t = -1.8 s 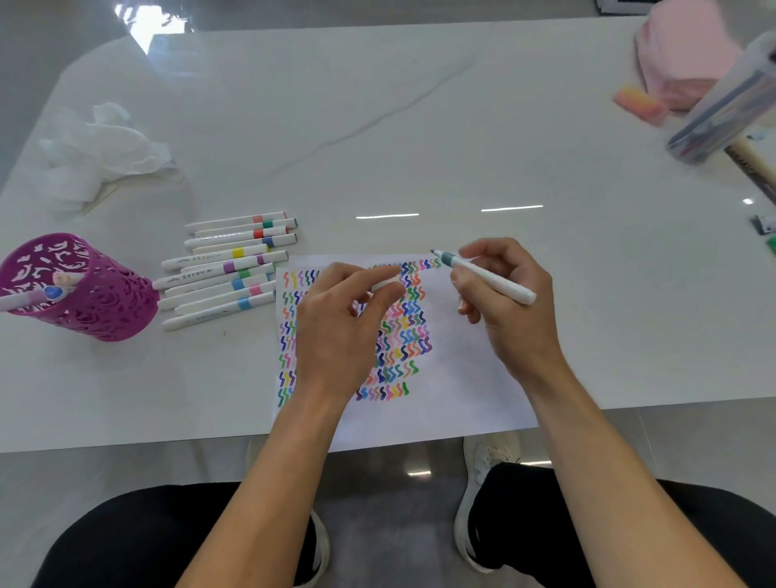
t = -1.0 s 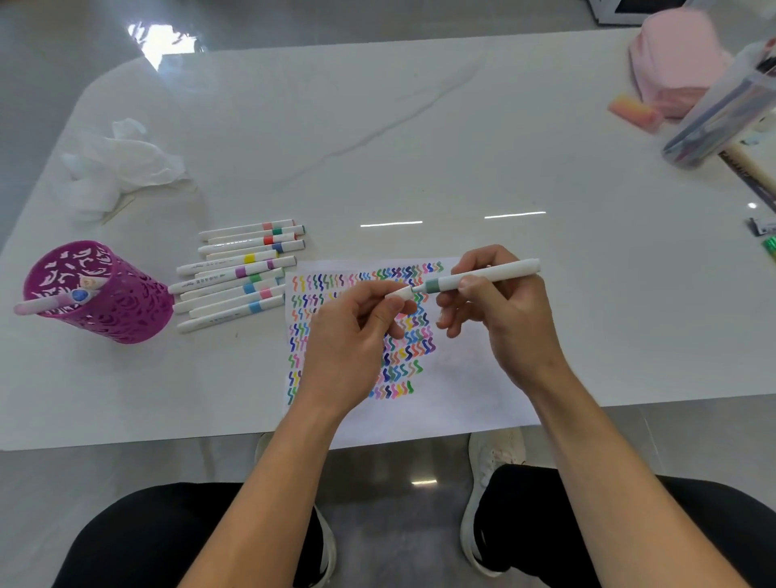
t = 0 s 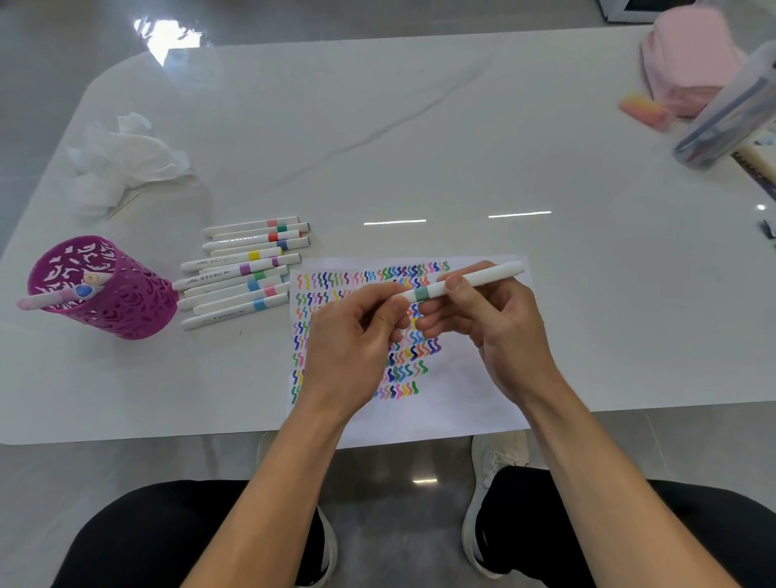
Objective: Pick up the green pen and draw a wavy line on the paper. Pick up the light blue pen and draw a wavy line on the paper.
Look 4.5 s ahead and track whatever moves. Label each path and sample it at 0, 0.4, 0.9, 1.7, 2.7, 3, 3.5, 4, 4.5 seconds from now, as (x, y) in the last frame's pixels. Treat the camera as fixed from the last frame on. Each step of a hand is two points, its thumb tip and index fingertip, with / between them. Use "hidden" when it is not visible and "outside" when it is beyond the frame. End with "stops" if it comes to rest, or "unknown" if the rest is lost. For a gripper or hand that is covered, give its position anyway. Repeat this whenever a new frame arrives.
white marker with gray-green band: (463, 281) (430, 279) (232, 251) (88, 255) (95, 284) stops
white marker with pale blue band: (235, 312) (235, 312) (235, 312) (235, 312) (235, 312) (249, 310) (259, 296) (329, 246) (425, 299)
white cap with gray-green end: (404, 297) (372, 284) (198, 243) (74, 247) (89, 284) stops
white cap with pale blue end: (278, 299) (278, 299) (278, 299) (278, 299) (278, 299) (276, 302) (275, 289) (336, 235) (389, 248)
left hand: (399, 297)/(409, 288) (388, 282)/(383, 275) (211, 249)/(197, 217) (80, 255)/(44, 214) (249, 296)/(246, 270) (264, 308)/(258, 285) (264, 292)/(262, 287) (330, 246)/(336, 219) (395, 254)/(399, 235)
right hand: (449, 276)/(436, 285) (428, 277)/(416, 287) (477, 268)/(462, 294) (481, 268)/(464, 286) (479, 268)/(463, 285) (481, 269)/(463, 285) (488, 266)/(470, 281) (486, 251)/(466, 266) (417, 272)/(418, 280)

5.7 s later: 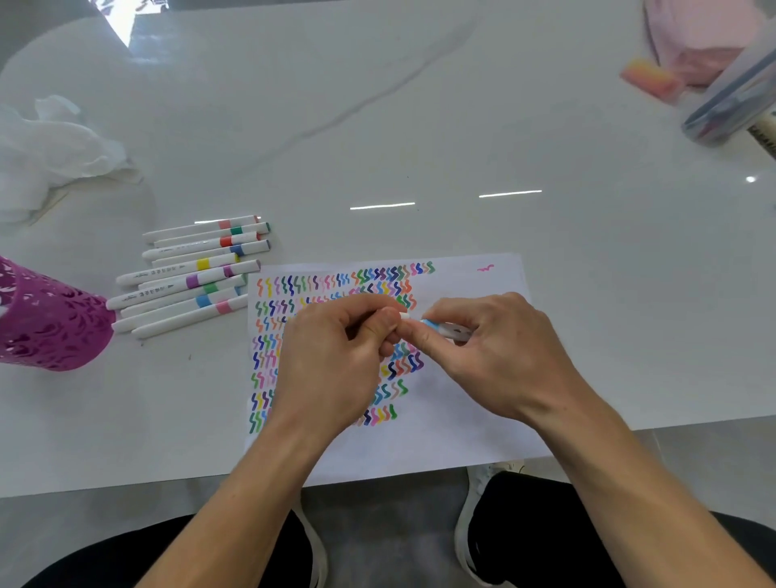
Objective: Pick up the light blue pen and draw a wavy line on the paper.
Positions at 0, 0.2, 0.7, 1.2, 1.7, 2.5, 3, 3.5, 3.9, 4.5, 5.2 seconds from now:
white marker with pale blue band: (453, 331) (460, 309) (467, 274) (482, 288) (478, 288) (487, 291) (465, 287) (498, 261) (476, 266) (457, 273) (448, 292)
white cap with pale blue end: (406, 318) (398, 318) (380, 320) (373, 324) (373, 326) (374, 326) (380, 302) (374, 282) (377, 288) (379, 292) (375, 306)
left hand: (388, 307)/(405, 307) (379, 297)/(391, 293) (378, 328)/(373, 308) (370, 329)/(365, 319) (371, 328)/(365, 319) (375, 323)/(367, 317) (376, 301)/(372, 291) (384, 281)/(383, 278) (386, 293)/(389, 279) (380, 294)/(393, 275) (374, 305)/(387, 288)
right hand: (403, 318)/(429, 346) (432, 297)/(436, 295) (444, 276)/(444, 271) (455, 277)/(468, 279) (453, 273)/(465, 277) (461, 272)/(473, 282) (433, 266)/(443, 249) (488, 239)/(464, 255) (464, 247)/(447, 263) (440, 254)/(430, 277) (429, 274)/(402, 292)

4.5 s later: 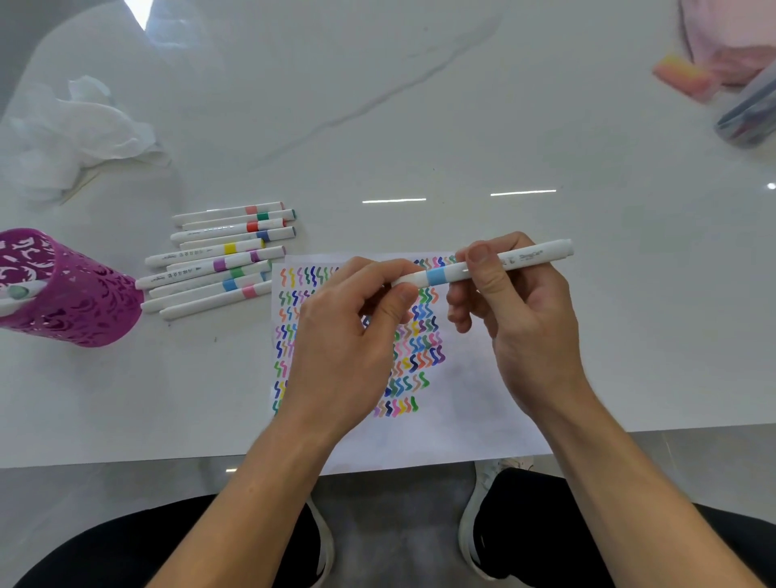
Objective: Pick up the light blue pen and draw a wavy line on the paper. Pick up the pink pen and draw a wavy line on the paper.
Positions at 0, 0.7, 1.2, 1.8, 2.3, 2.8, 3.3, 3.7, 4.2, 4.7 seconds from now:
white marker with pale blue band: (489, 264) (478, 283) (358, 249) (166, 240) outside (18, 258) (28, 278) stops
white marker with pink band: (216, 301) (216, 301) (216, 301) (216, 301) (216, 301) (216, 301) (216, 301) (228, 294) (236, 295) (280, 276)
white cap with pale blue end: (410, 280) (404, 294) (303, 244) (125, 235) outside (3, 259) (9, 279) stops
white cap with pink end: (263, 287) (263, 287) (263, 287) (263, 287) (263, 287) (263, 287) (263, 287) (263, 288) (250, 288) (301, 246)
left hand: (410, 282)/(425, 263) (404, 293)/(418, 276) (317, 237)/(314, 228) unknown
right hand: (474, 244)/(463, 267) (461, 264)/(433, 281) (470, 250)/(464, 258) (466, 273)/(458, 280) (458, 279)/(454, 283) stops

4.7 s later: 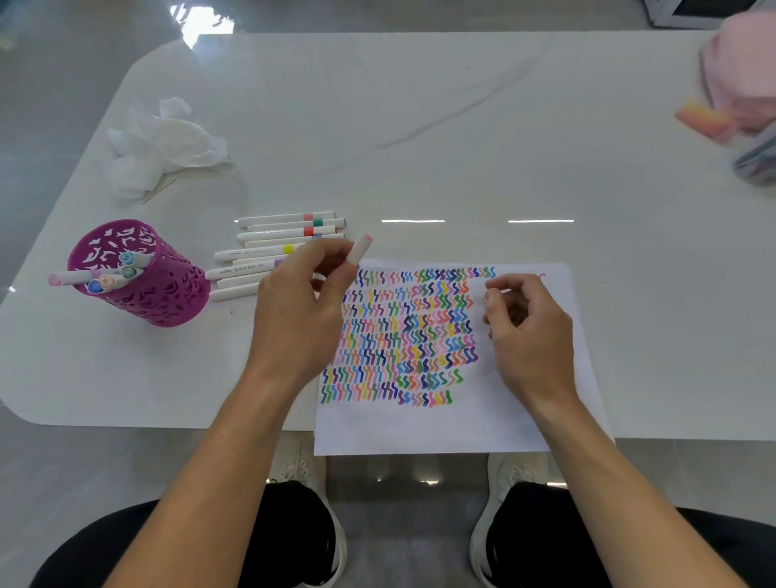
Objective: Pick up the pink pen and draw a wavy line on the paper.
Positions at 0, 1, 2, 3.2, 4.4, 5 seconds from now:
white marker with pink band: (339, 273) (489, 316) (517, 307) (546, 286) stops
white cap with pink end: (359, 249) (448, 300) hidden (419, 314) stops
left hand: (351, 262)/(359, 247) (461, 295)/(465, 298) (442, 286)/(446, 283) (425, 314)/(433, 309) stops
right hand: (494, 288)/(491, 285) (463, 310)/(464, 299) (493, 290)/(500, 286) (523, 271)/(528, 278) (515, 276)/(523, 287) (527, 271)/(537, 258)

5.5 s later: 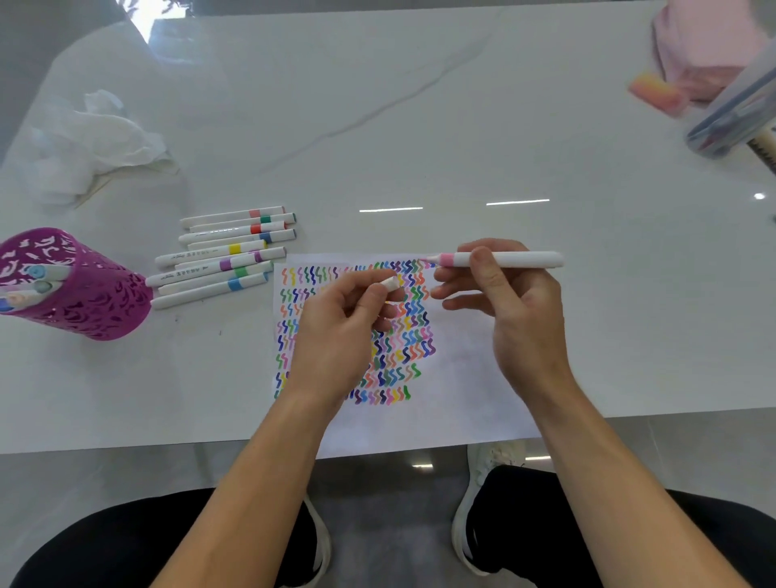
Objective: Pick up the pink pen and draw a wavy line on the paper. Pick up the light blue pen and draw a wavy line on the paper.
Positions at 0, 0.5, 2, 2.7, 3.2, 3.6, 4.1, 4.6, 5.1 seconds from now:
white marker with pink band: (498, 259) (481, 265) (378, 250) outside (5, 232) (55, 249) (55, 255) stops
white marker with sky blue band: (210, 291) (210, 291) (210, 291) (210, 291) (210, 291) (210, 291) (210, 291) (237, 286) (244, 266)
white cap with pink end: (390, 284) (402, 285) (322, 259) outside outside (44, 243) (44, 251) (45, 259) (45, 259)
white cap with sky blue end: (253, 280) (253, 280) (253, 280) (253, 280) (253, 280) (253, 280) (253, 280) (254, 283) (269, 255)
left hand: (379, 284)/(392, 274) (392, 287)/(410, 274) (352, 258)/(342, 249) outside outside (44, 239)/(35, 221) (163, 246)/(141, 211) (247, 285)/(242, 261) (253, 258)/(256, 248)
right hand: (478, 248)/(459, 250) (459, 257)/(448, 263) (428, 272)/(436, 277) (445, 269)/(447, 286) (439, 269)/(441, 275) (433, 272)/(439, 273) (431, 270)/(437, 274) (443, 271)/(445, 275) (436, 276)/(438, 279)

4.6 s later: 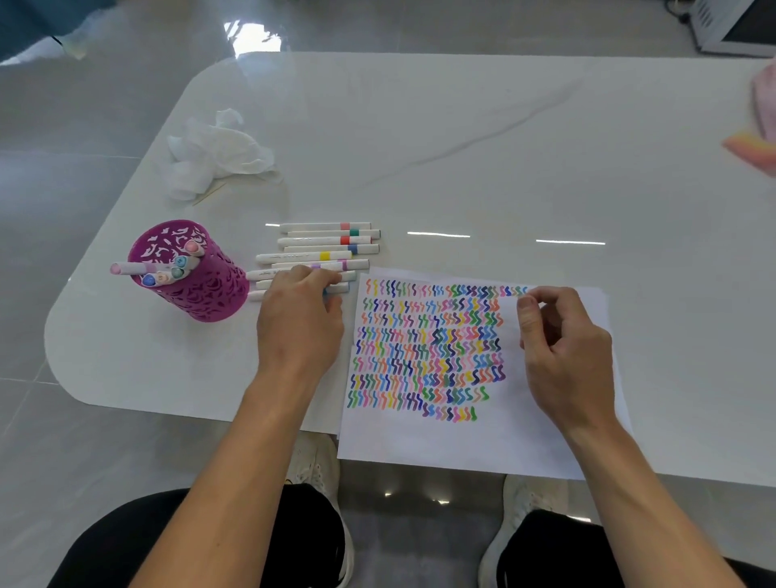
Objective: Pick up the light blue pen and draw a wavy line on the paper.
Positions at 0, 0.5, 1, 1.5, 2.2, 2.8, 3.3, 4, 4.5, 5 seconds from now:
white marker with sky blue band: (324, 290) (339, 272) (450, 337) (503, 339) (499, 350) (511, 356) (568, 309) (586, 315) stops
white cap with sky blue end: (339, 289) (363, 266) (423, 285) (461, 325) (466, 334) (454, 325) (445, 318) (446, 323) stops
left hand: (336, 290)/(333, 268) (350, 266)/(353, 258) (426, 292)/(433, 273) (466, 319)/(463, 320) (468, 325)/(472, 334) (466, 320)/(478, 328) (449, 320)/(453, 305) (442, 323)/(448, 311) stops
right hand: (528, 301)/(526, 306) (521, 305)/(519, 308) (493, 313)/(491, 316) (470, 339)/(477, 316) (470, 343)/(477, 345) (473, 343)/(494, 358) (579, 304)/(550, 279) (560, 295)/(568, 301) (553, 295)/(561, 301) (555, 303)/(566, 312)

